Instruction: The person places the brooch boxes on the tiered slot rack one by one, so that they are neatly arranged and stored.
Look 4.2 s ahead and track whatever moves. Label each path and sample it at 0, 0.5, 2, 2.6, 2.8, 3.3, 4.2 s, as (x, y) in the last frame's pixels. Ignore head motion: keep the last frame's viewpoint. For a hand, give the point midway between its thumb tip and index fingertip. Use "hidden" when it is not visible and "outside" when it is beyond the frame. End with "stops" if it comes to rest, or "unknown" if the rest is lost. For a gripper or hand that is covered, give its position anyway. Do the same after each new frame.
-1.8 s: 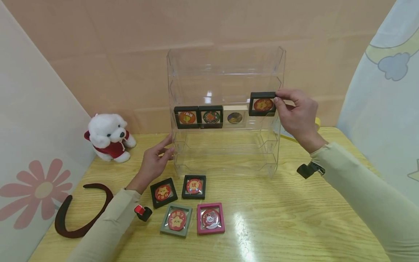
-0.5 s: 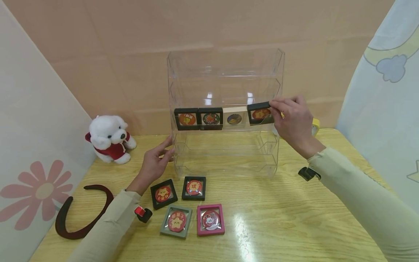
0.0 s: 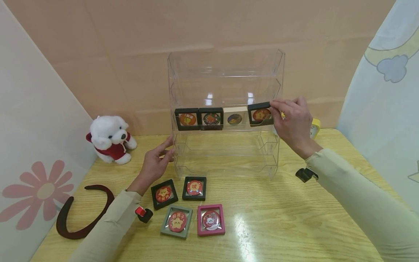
right hand: (275, 103) (275, 106) (225, 163) (217, 205) (218, 208) (220, 216) (218, 215)

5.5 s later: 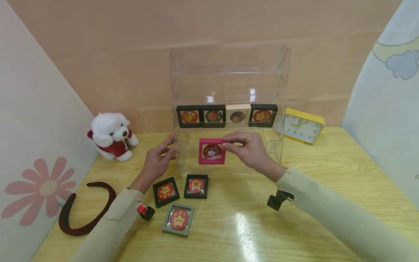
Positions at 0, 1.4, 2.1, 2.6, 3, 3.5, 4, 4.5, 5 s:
pink brooch box: (212, 151) (198, 140) (192, 142) stops
right hand: (224, 144) (206, 136) (200, 137) (200, 137) (204, 137) (198, 156) (200, 179) (203, 184) (205, 192)

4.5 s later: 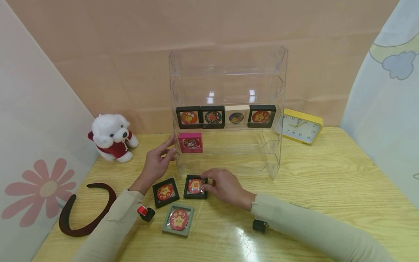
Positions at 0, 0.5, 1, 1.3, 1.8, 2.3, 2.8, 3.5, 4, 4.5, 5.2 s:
black brooch box with red and gold character badge: (196, 187) (196, 187) (200, 194) (201, 195) (202, 195) (202, 195) (202, 196) (203, 188) (210, 154) (216, 133) (214, 137)
right hand: (203, 185) (205, 192) (208, 197) (210, 199) (210, 196) (209, 196) (210, 194) (213, 184) (222, 149) (228, 128) (226, 131)

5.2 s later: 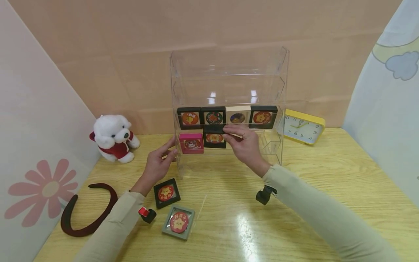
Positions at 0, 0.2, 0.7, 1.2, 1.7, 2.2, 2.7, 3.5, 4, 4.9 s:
right hand: (227, 132) (226, 134) (224, 137) (224, 138) (224, 138) (226, 138) (212, 151) (187, 203) (188, 215) (191, 220)

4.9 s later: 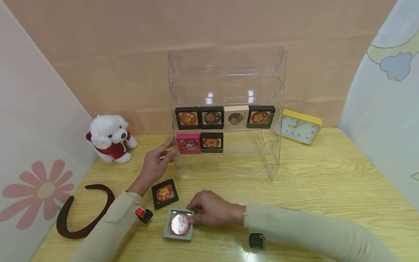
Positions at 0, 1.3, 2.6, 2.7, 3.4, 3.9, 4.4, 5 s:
gray-green brooch box: (179, 224) (181, 228) (201, 198) (205, 189) (234, 136) (240, 134) (235, 139) (235, 142)
right hand: (189, 221) (191, 220) (211, 185) (215, 178) (248, 131) (254, 129) (248, 135) (247, 138)

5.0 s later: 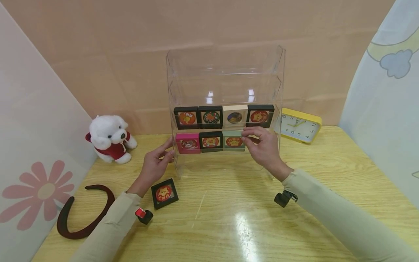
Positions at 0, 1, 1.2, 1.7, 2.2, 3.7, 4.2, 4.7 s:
black brooch box with red star badge: (164, 194) (164, 194) (164, 194) (164, 194) (164, 194) (165, 194) (173, 203) (181, 213)
right hand: (246, 137) (245, 137) (244, 137) (225, 142) (179, 183) (176, 211) (184, 215) (192, 217)

